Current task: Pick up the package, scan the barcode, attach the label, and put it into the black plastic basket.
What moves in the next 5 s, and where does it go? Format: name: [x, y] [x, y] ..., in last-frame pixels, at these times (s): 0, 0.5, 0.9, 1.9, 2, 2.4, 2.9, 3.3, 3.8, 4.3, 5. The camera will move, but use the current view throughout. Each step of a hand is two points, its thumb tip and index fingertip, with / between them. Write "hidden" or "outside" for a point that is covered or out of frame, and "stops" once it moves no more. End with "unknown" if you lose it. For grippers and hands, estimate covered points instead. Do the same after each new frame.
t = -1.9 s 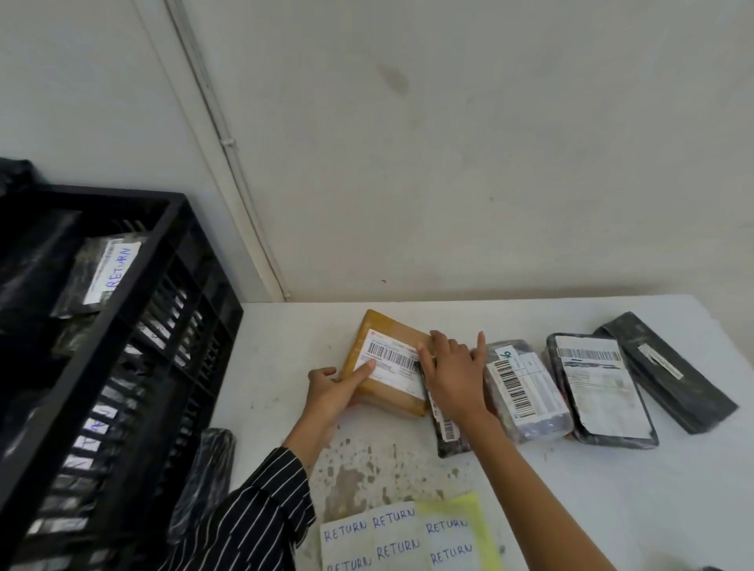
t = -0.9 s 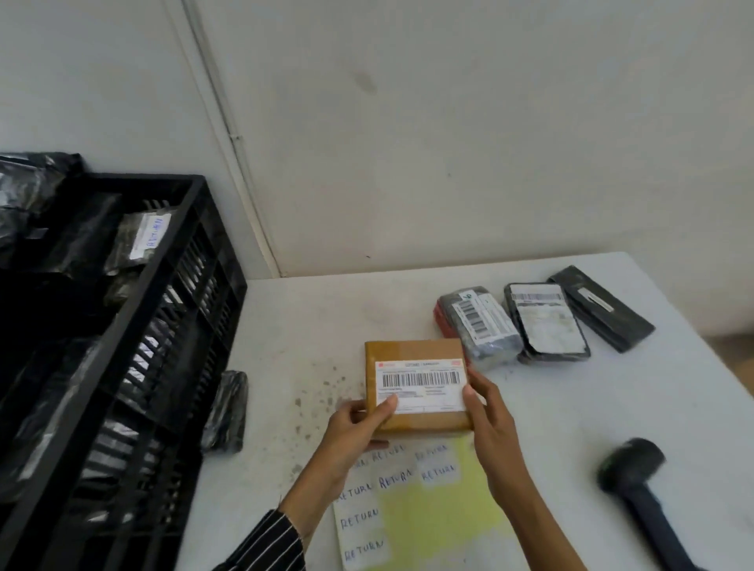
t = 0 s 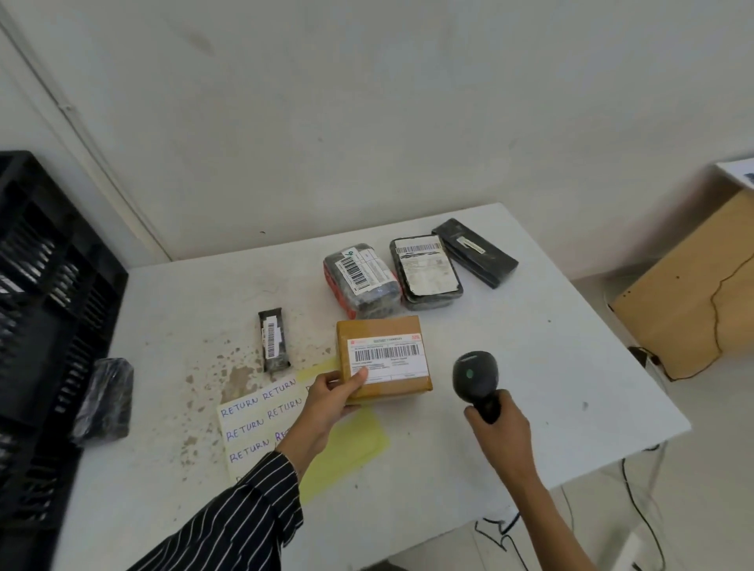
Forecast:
brown cardboard box: [384, 358] [390, 355] [389, 354] [391, 344] [389, 331] [346, 248] [292, 228] [291, 242] [400, 359] [407, 363] [407, 363]
black barcode scanner: [481, 389] [453, 417] [450, 420] [455, 411] [454, 397] [419, 313] [348, 296] [379, 308] [521, 377] [528, 388] [528, 388]
left hand: [366, 372]/[348, 373] [377, 370]/[356, 370] [373, 372]/[352, 371] [377, 365]/[356, 358] [374, 354]/[354, 346] [328, 274]/[310, 266] [271, 253]/[252, 247] [273, 264]/[255, 264] [383, 369]/[363, 375] [332, 387]/[331, 382] [260, 491]/[281, 426]
right hand: [469, 410]/[479, 409] [429, 420]/[439, 435] [425, 424]/[432, 443] [428, 412]/[433, 427] [424, 400]/[432, 410] [386, 320]/[398, 324] [317, 310]/[330, 311] [350, 325]/[365, 322] [508, 416]/[522, 402] [464, 417]/[485, 401] [268, 461]/[274, 450]

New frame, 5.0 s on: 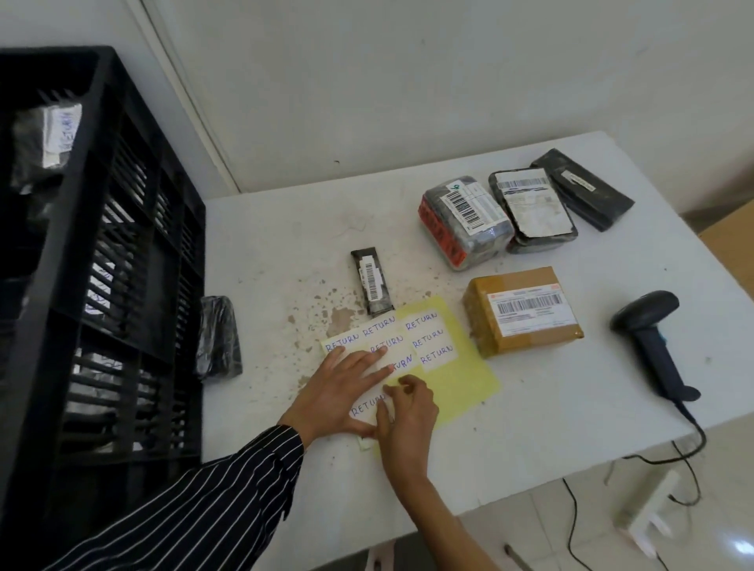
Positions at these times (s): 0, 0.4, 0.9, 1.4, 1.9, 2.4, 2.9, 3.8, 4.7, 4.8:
brown cardboard box: [523, 311] [523, 311] [523, 311] [523, 311] [523, 311] [523, 311] [522, 309] [453, 252] outside outside
white RETURN label: [368, 406] [368, 406] [360, 418] [433, 383] [512, 333] [528, 322] [526, 322] [456, 275] outside outside
left hand: [384, 431]/[389, 369] [382, 431]/[389, 363] [380, 438]/[391, 362] [393, 439]/[396, 332] [503, 325]/[505, 328] [523, 315]/[511, 311] [512, 311]/[478, 308] [427, 285]/[392, 263] outside outside
right hand: [382, 402]/[386, 392] [384, 413]/[380, 400] [384, 420]/[374, 418] [436, 385]/[451, 387] [532, 329]/[541, 329] [539, 318]/[551, 313] [548, 306]/[564, 289] [516, 265]/[515, 222] outside outside

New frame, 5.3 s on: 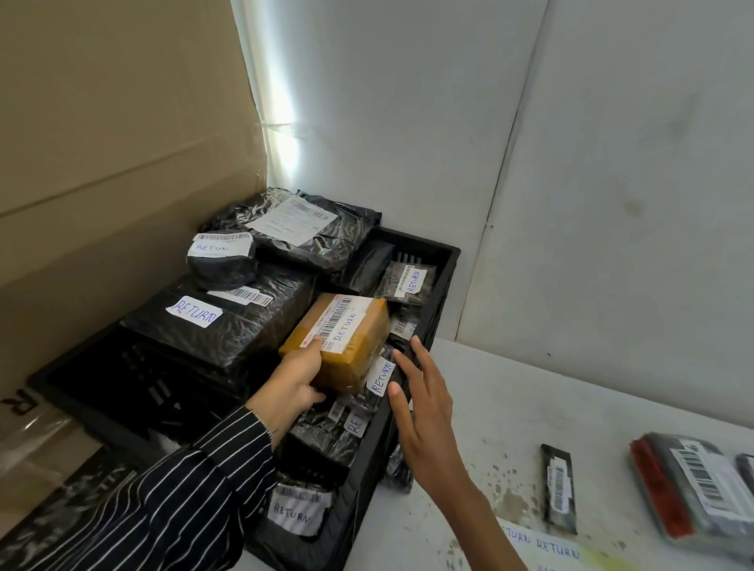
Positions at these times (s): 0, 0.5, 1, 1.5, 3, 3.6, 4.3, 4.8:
slim flat black packet: [558, 487] [558, 487] [558, 479] [582, 485] outside outside outside outside
left hand: [321, 333]/[321, 347] [469, 363]/[470, 361] [532, 477]/[527, 470] [560, 464]/[539, 455] outside outside outside outside
right hand: [391, 383]/[390, 348] [496, 440]/[487, 435] [552, 485]/[574, 492] [587, 498]/[594, 489] outside outside outside outside

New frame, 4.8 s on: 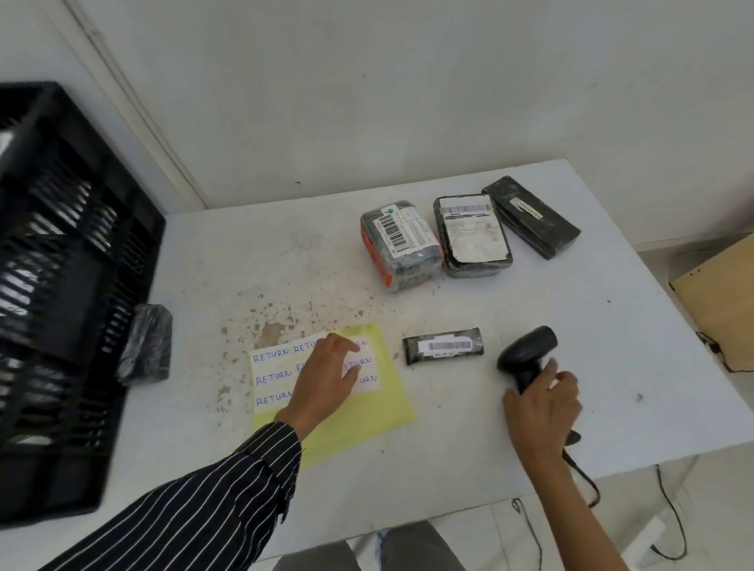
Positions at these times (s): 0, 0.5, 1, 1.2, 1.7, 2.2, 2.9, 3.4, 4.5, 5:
white RETURN label: [359, 361] [359, 361] [359, 361] [347, 374] [348, 374] [360, 369] [374, 368] [381, 370] [414, 387] [434, 362]
left hand: [359, 362]/[356, 347] [329, 437]/[328, 358] [321, 439]/[321, 362] [318, 440]/[317, 361] [320, 443]/[320, 363] [316, 443]/[315, 363] [316, 443]/[316, 365] [313, 442]/[318, 361] [403, 375]/[416, 389] [428, 364]/[426, 352]
right hand: [514, 398]/[550, 374] [340, 406]/[346, 388] [343, 382]/[340, 381] [348, 368]/[344, 375] [333, 385]/[337, 381] [361, 364]/[359, 368] [388, 362]/[384, 366] [397, 363]/[390, 366] [402, 394]/[400, 374] [449, 353]/[452, 360]

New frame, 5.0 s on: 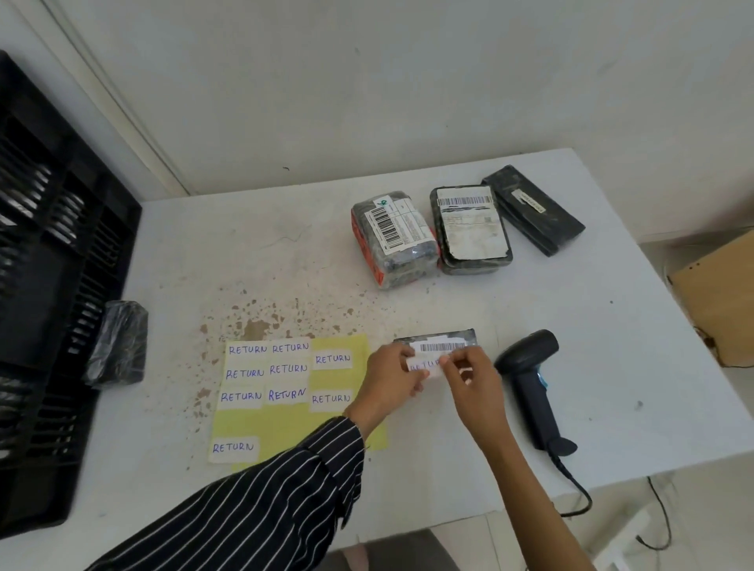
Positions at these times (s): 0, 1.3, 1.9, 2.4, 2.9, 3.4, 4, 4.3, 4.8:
slim flat black packet: [436, 348] [435, 348] [380, 366] outside outside outside hidden hidden hidden
white RETURN label: [428, 366] [432, 347] [374, 357] outside outside hidden hidden hidden hidden
left hand: [421, 369]/[420, 357] [417, 356]/[410, 337] [350, 371]/[356, 330] outside outside outside outside outside [183, 352]/[134, 358]
right hand: [443, 358]/[447, 366] [453, 355]/[460, 326] [388, 356]/[389, 346] [11, 318]/outside outside outside outside outside [307, 340]/[302, 342]

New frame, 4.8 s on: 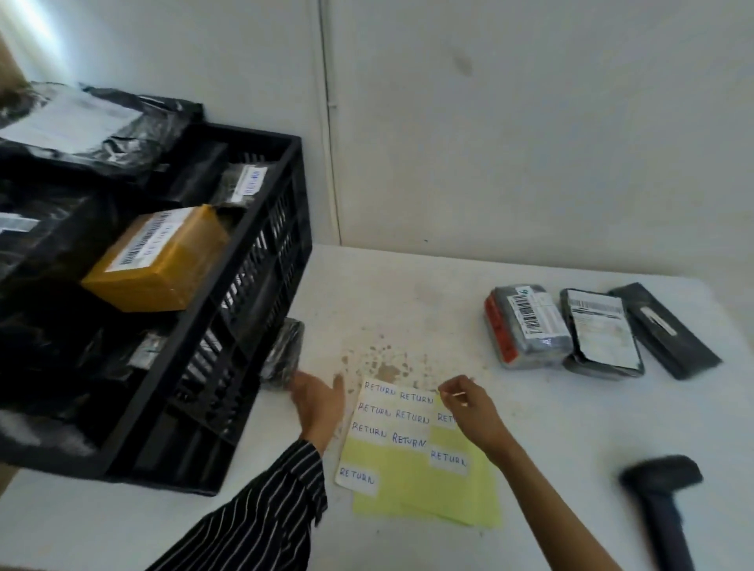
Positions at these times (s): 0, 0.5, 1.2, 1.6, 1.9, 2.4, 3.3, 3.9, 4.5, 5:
black barcode scanner: [662, 506] [662, 506] [662, 506] [662, 506] [662, 506] [658, 496] [620, 533] [675, 496] [696, 514] [696, 514]
small black plastic-wrapped package: [282, 353] [286, 352] [384, 359] [493, 424] [531, 454] [548, 442] [541, 430] [558, 461] [557, 472] [557, 472]
left hand: [338, 375]/[296, 369] [283, 368]/[284, 388] [358, 362]/[350, 356] [456, 412]/[450, 414] [500, 457]/[494, 439] [523, 453]/[520, 430] [516, 441]/[511, 418] [530, 450]/[515, 437] [443, 482]/[434, 405] [431, 479]/[419, 423]
right hand: [444, 395]/[440, 396] [326, 339]/[326, 323] [421, 353]/[424, 354] [527, 460]/[541, 458] [592, 483]/[594, 482] [631, 508]/[650, 514] [588, 531]/[588, 547] [651, 515]/[679, 512] [539, 481]/[535, 463] [436, 457]/[436, 454]

